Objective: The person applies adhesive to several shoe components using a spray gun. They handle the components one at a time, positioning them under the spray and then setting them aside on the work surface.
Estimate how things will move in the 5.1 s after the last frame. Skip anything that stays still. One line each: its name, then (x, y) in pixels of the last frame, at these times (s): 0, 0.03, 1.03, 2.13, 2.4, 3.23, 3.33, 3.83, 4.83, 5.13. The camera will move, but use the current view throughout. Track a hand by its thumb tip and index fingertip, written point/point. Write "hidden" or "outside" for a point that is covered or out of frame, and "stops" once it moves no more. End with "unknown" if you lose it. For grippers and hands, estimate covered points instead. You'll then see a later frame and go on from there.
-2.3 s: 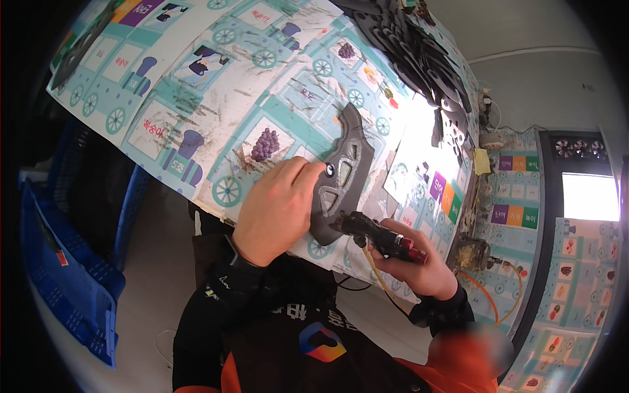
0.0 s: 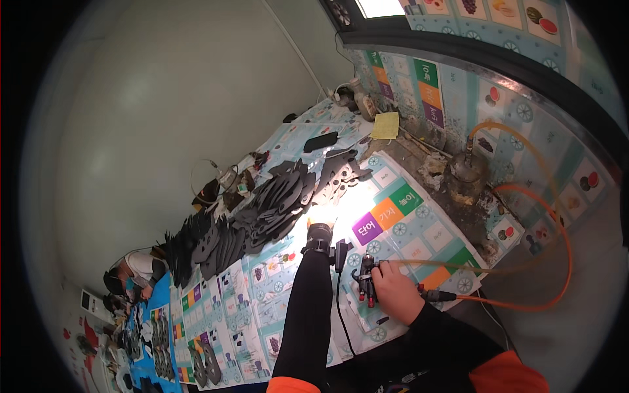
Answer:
black and red spray gun: (367, 280) (366, 278) (374, 273) (332, 329) (329, 330) (329, 331) (330, 329) (325, 321) (330, 294) (327, 290)
gray shoe panel with cutouts: hidden hidden (277, 316) (302, 321) stops
left hand: (335, 209)/(326, 211) (334, 210)/(324, 210) (246, 269)/(249, 268) (301, 338)/(289, 331) stops
right hand: (382, 286)/(379, 277) (381, 286)/(378, 277) (390, 284)/(383, 271) (344, 339)/(335, 335) (337, 340)/(332, 334) (335, 341)/(331, 335) (336, 339)/(332, 333) (332, 331)/(328, 323) (338, 311)/(331, 291) (334, 308)/(332, 293)

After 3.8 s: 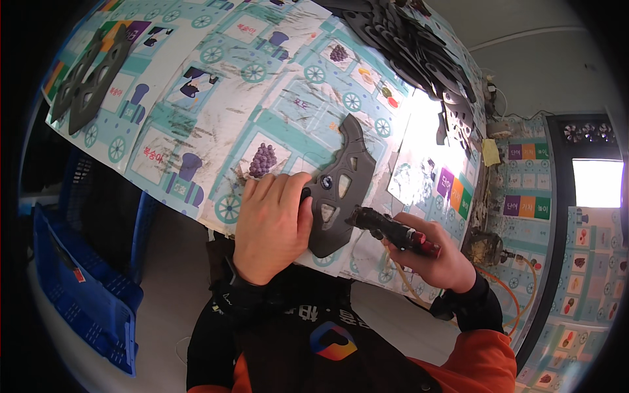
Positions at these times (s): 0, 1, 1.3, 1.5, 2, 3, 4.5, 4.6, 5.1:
black and red spray gun: (394, 231) (409, 203) (413, 196) (414, 192) (411, 183) (407, 201) (396, 231) (396, 231) (385, 226)
right hand: (395, 254)/(393, 237) (401, 230)/(405, 197) (404, 224)/(402, 199) (403, 219)/(402, 195) (400, 211)/(402, 182) (400, 230)/(400, 201) (391, 253)/(390, 237) (391, 253)/(390, 238) (381, 251)/(380, 233)

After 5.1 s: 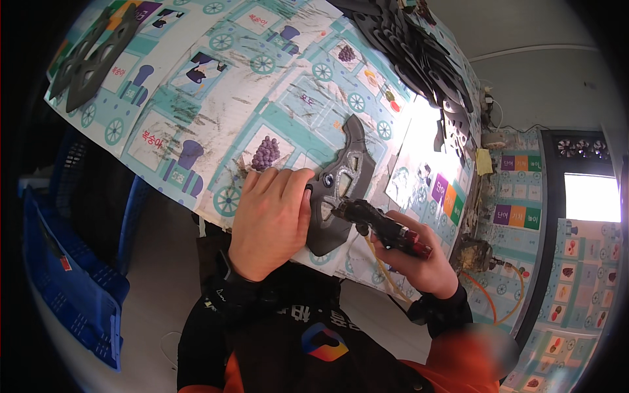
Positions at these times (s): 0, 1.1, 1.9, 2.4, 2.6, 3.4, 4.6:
black and red spray gun: (383, 227) (423, 224) (409, 234) (409, 232) (409, 234) (409, 234) (383, 247)
gray shoe panel with cutouts: (342, 185) (310, 143) (182, 93) (132, 79) stops
gray shoe panel with cutouts: hidden hidden hidden hidden hidden (402, 151) (344, 185)
left hand: (304, 194)/(309, 175) (240, 161)/(243, 137) (384, 76)/(383, 58) (428, 134)/(426, 116) (429, 129)/(424, 119) (430, 71)/(470, 51) (307, 195)/(304, 177)
right hand: (379, 252)/(378, 234) (418, 244)/(427, 222) (404, 249)/(419, 237) (404, 246)/(414, 237) (402, 248)/(414, 238) (401, 249)/(420, 235) (384, 269)/(377, 251)

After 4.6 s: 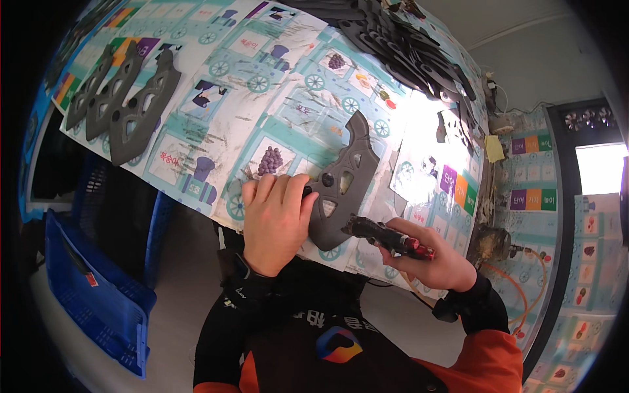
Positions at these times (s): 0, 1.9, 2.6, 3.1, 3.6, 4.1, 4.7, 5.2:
black and red spray gun: (388, 239) (401, 211) (408, 197) (410, 186) (408, 180) (401, 183) (403, 197) (394, 195)
right hand: (390, 260)/(382, 243) (399, 233)/(397, 208) (402, 220)/(403, 197) (403, 210)/(403, 188) (400, 204)/(402, 177) (395, 207)/(397, 186) (397, 221)/(399, 197) (389, 217)/(389, 193)

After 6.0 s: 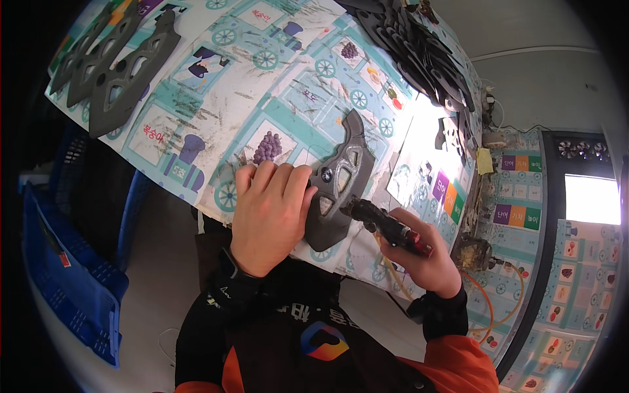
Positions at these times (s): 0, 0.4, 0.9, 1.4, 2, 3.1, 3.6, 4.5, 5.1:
black and red spray gun: (387, 226) (384, 227) (375, 227) (373, 240) (424, 230) (406, 221) (408, 226) (420, 255) (380, 247)
gray shoe panel with cutouts: (341, 181) (341, 180) (342, 179) (344, 178) (331, 126) outside stops
gray shoe panel with cutouts: hidden hidden hidden hidden hidden hidden (426, 130) (343, 184) (347, 185)
left hand: (309, 190)/(307, 173) (307, 187)/(308, 172) (307, 186)/(307, 172) (309, 184)/(309, 171) (277, 139)/(275, 122) (431, 122)/(421, 118) (468, 80)/(465, 74) (314, 192)/(303, 167) (316, 191)/(311, 173)
right hand: (384, 247)/(382, 226) (381, 247)/(379, 227) (375, 248)/(373, 229) (376, 263)/(373, 243) (419, 246)/(429, 228) (399, 238)/(414, 228) (404, 240)/(417, 230) (416, 280)/(415, 244) (382, 266)/(377, 245)

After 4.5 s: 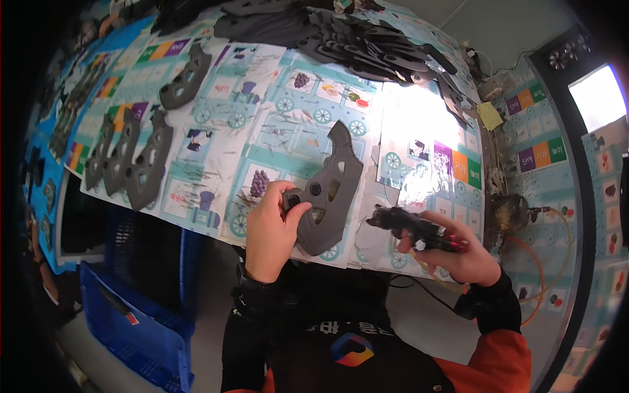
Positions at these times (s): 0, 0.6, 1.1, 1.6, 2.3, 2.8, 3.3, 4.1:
black and red spray gun: (418, 229) (375, 233) (372, 233) (380, 225) (386, 207) (392, 194) (393, 182) (384, 172)
right hand: (422, 255)/(409, 221) (381, 249)/(372, 232) (381, 250)/(372, 235) (387, 242)/(376, 223) (391, 226)/(386, 206) (394, 213)/(389, 191) (394, 204)/(391, 186) (383, 194)/(381, 174)

